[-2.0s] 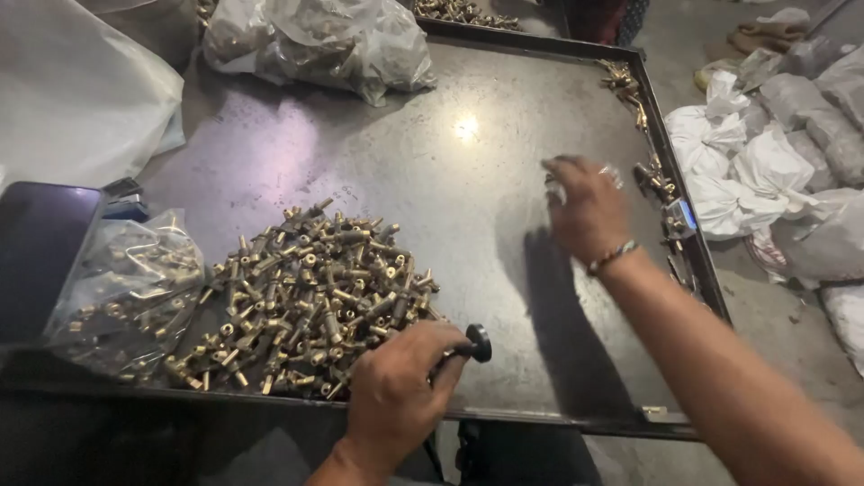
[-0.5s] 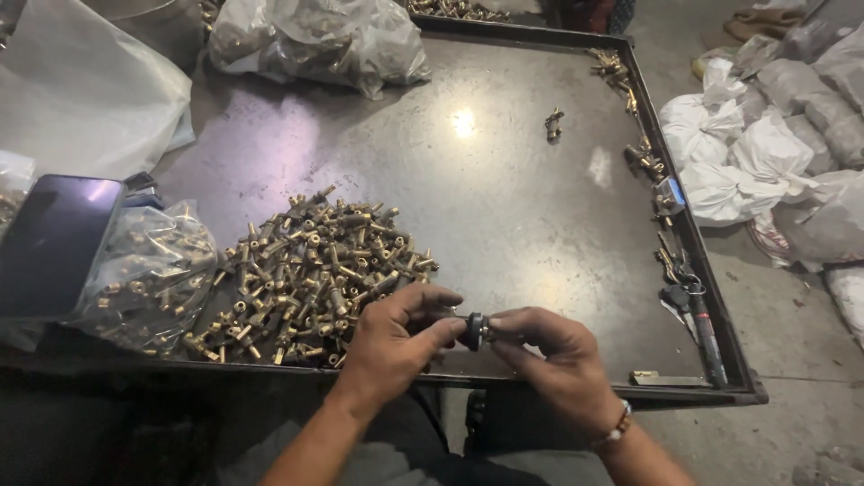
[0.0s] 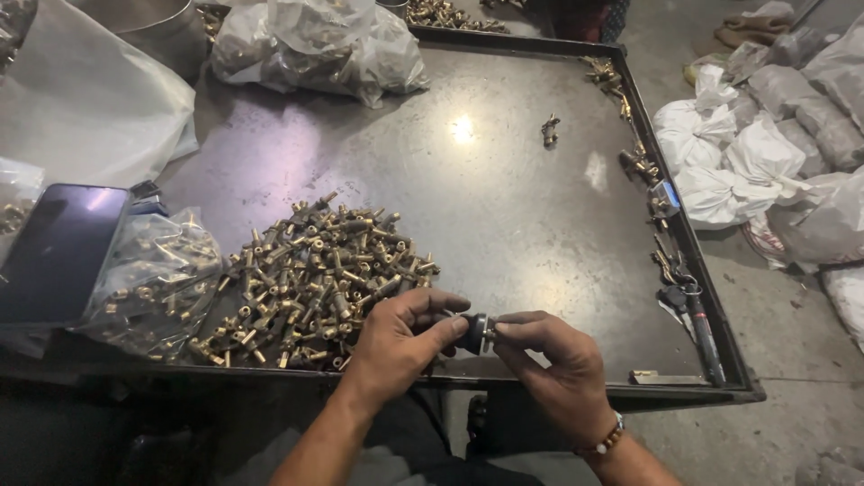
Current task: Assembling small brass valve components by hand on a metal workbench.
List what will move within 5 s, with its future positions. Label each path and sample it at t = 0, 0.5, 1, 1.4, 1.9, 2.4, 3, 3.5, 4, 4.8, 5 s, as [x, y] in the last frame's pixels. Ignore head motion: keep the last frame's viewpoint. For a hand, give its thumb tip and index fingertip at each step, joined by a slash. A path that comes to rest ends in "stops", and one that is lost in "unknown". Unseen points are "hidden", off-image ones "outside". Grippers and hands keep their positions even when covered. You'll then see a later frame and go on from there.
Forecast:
black round-headed hand tool: [474, 333] [480, 322] [473, 308] [465, 298] [460, 287] [470, 303] [473, 326] [486, 319] [466, 298] stops
small brass valve: [549, 131] [549, 131] [549, 131] [552, 113] [518, 229] [506, 305] [493, 325] [514, 325] [467, 224] hidden hidden
small brass valve: hidden hidden hidden hidden [506, 172] [506, 172] [506, 172] [506, 172] [506, 172] [523, 266] [509, 304]
left hand: [459, 324]/[466, 305] [459, 334]/[464, 317] [460, 325]/[460, 310] [458, 311]/[454, 303] [454, 300]/[448, 287] [459, 313]/[456, 300] [460, 321]/[463, 298] [459, 328]/[465, 310] [457, 311]/[449, 299] [458, 309]/[453, 295] [461, 313]/[457, 295]
right hand: [501, 348]/[501, 332] [504, 329]/[497, 317] [480, 231]/[485, 190] [537, 127]/[564, 114] [534, 240]/[528, 233] [526, 318]/[515, 304] [511, 340]/[505, 321] [523, 331]/[515, 328] [501, 242]/[490, 202] [525, 273]/[522, 261] [520, 298]/[507, 297]

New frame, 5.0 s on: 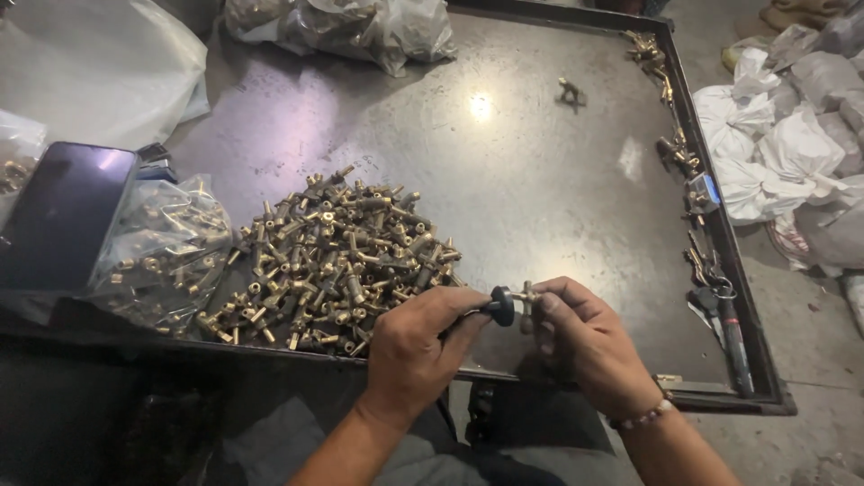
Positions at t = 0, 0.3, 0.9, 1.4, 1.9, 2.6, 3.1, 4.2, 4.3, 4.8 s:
black round-headed hand tool: [499, 306] [506, 316] [506, 326] [506, 308] [500, 310] [497, 306] [502, 313] [504, 323] [499, 314] [489, 309]
small brass valve: [531, 302] [523, 316] [522, 324] [521, 249] hidden hidden hidden hidden hidden hidden
small brass valve: [571, 94] [571, 94] [571, 94] [571, 94] [598, 171] [526, 290] [527, 310] [521, 321] [523, 309] hidden
small brass valve: hidden hidden hidden hidden hidden [535, 187] [535, 187] [535, 187] [535, 187] [524, 171]
left hand: [489, 316]/[486, 297] [490, 323]/[492, 304] [493, 334]/[492, 313] [491, 322]/[490, 308] [489, 326]/[486, 310] [487, 320]/[481, 303] [491, 326]/[491, 308] [489, 332]/[489, 320] [482, 328]/[486, 314] [476, 321]/[476, 308]
right hand: [547, 300]/[532, 297] [535, 309]/[518, 318] [531, 323]/[519, 325] [553, 252]/[535, 257] [589, 159]/[611, 143] [539, 280]/[529, 284] [543, 295]/[534, 309] [527, 316]/[519, 330] [537, 298]/[525, 312] [531, 172]/[508, 162]

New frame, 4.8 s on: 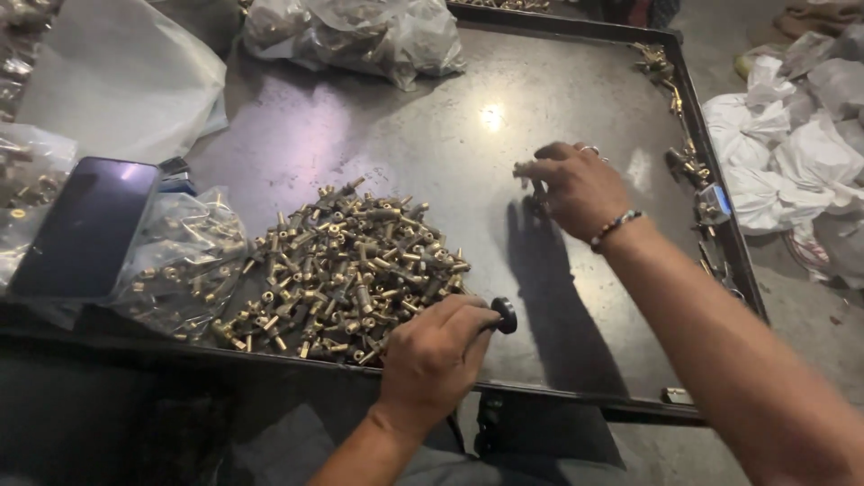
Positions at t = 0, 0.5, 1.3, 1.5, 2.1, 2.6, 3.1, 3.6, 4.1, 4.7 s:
black round-headed hand tool: [502, 316] [502, 311] [511, 332] [510, 331] [496, 304] [502, 312] [507, 311] [515, 333] [507, 330] [514, 320]
small brass valve: [535, 182] [545, 267] [531, 334] [531, 332] [522, 249] hidden hidden hidden hidden hidden
small brass valve: hidden [546, 220] [546, 220] [546, 220] [546, 220] [542, 213] [538, 307] [538, 332] [530, 332] [540, 325]
left hand: [489, 327]/[490, 314] [493, 323]/[487, 306] [496, 335]/[500, 315] [496, 340]/[498, 316] [482, 319]/[479, 303] [493, 328]/[487, 312] [492, 324]/[487, 307] [498, 342]/[503, 324] [492, 338]/[497, 309] [491, 331]/[493, 315]
right hand: [542, 183]/[519, 173] [557, 281]/[552, 266] [545, 341]/[537, 323] [543, 345]/[536, 323] [534, 264]/[524, 236] [534, 215]/[550, 208] [548, 308]/[541, 293] [549, 342]/[544, 328] [540, 347]/[541, 331] [547, 316]/[539, 312]

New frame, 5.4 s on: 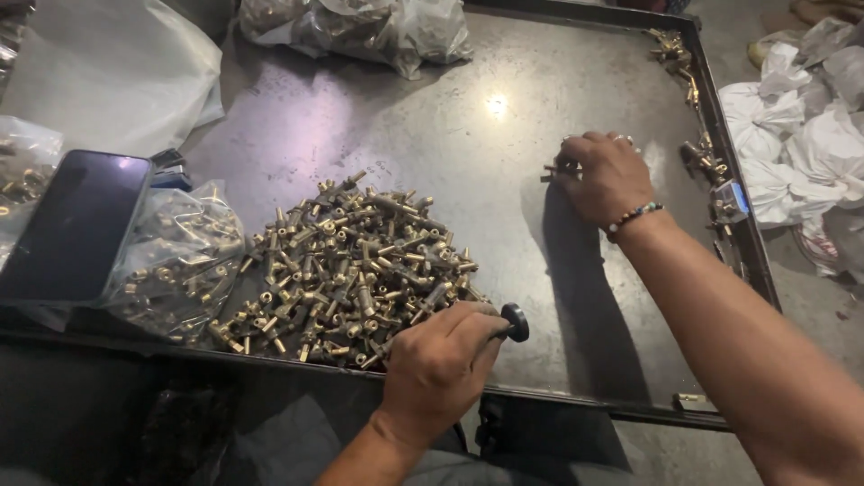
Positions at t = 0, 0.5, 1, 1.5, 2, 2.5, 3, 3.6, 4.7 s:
black round-headed hand tool: [514, 323] [510, 319] [520, 328] [517, 342] [518, 334] [512, 327] [507, 328] [510, 326] [525, 357]
small brass valve: [563, 171] [558, 272] [553, 340] [553, 359] [559, 354] [550, 331] hidden hidden hidden
small brass valve: [585, 151] [585, 151] [585, 151] [585, 151] [585, 151] [585, 151] [542, 192] [551, 315] [543, 361]
left hand: [497, 339]/[498, 324] [499, 331]/[495, 315] [503, 342]/[509, 323] [503, 347]/[502, 316] [503, 348]/[506, 318] [496, 341]/[495, 330] [492, 343]/[492, 329] [498, 340]/[495, 321] [509, 362]/[516, 344]
right hand: [560, 175]/[560, 165] [559, 276]/[557, 261] [556, 318]/[541, 318] [545, 348]/[534, 334] [545, 339]/[537, 331] [549, 302]/[541, 321] [538, 182]/[557, 176] [549, 322]/[544, 305] [548, 365]/[541, 348]

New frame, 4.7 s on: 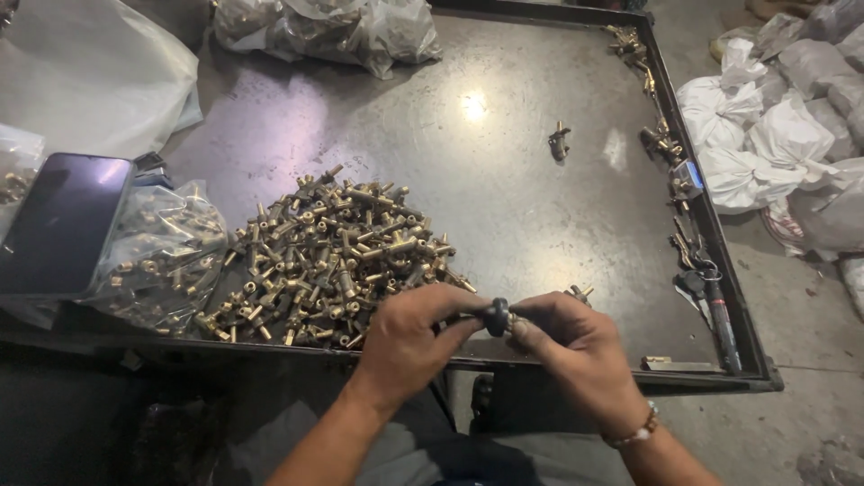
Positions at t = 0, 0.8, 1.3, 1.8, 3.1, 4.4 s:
black round-headed hand tool: [495, 317] [486, 297] [492, 304] [492, 310] [516, 299] [522, 372]
small brass valve: [578, 296] [578, 296] [556, 291] [516, 314] [535, 303] [558, 381]
left hand: [481, 323]/[486, 305] [475, 311]/[473, 290] [478, 317]/[477, 295] [479, 322]/[480, 300] [499, 302]/[501, 295] [501, 371]/[509, 356]
right hand: [521, 328]/[515, 313] [590, 289]/[580, 257] [568, 293]/[567, 285] [531, 327]/[523, 309] [540, 310]/[536, 298] [572, 391]/[571, 362]

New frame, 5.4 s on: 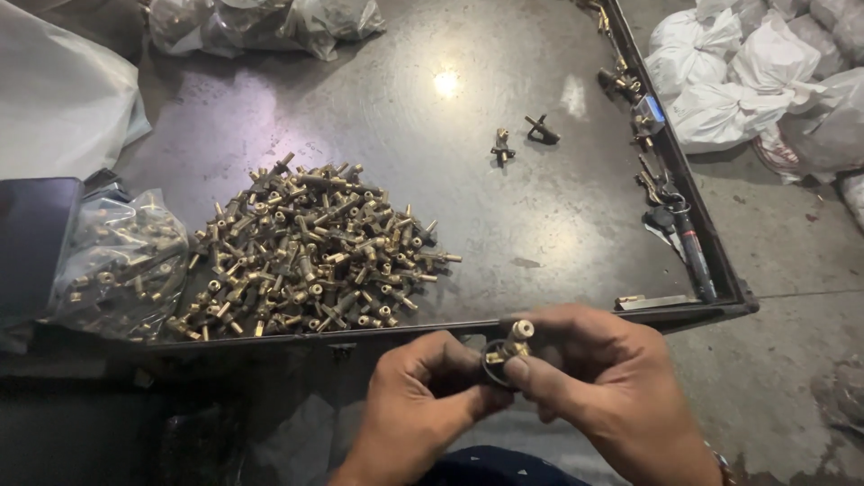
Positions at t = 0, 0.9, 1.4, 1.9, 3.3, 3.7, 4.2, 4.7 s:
black round-headed hand tool: [498, 364] [507, 372] [504, 364] [438, 321] [459, 292] [471, 310] [475, 322] [470, 330]
small brass valve: [516, 343] [529, 355] [533, 347] [560, 315] hidden hidden hidden hidden
small brass valve: [501, 149] [501, 149] [501, 149] [501, 149] [501, 286] [499, 309] [501, 320] [493, 330]
left hand: [499, 392]/[487, 382] [499, 399]/[490, 385] [487, 376]/[480, 377] [423, 342]/[421, 321] [445, 306]/[443, 287] [450, 326]/[450, 305] [455, 343]/[458, 311] [452, 340]/[456, 325]
right hand: [526, 370]/[524, 336] [561, 329]/[528, 330] [557, 324]/[538, 333] [574, 321]/[562, 311] [518, 288]/[509, 272] [513, 305]/[504, 298] [518, 320]/[510, 315] [507, 345]/[507, 325]

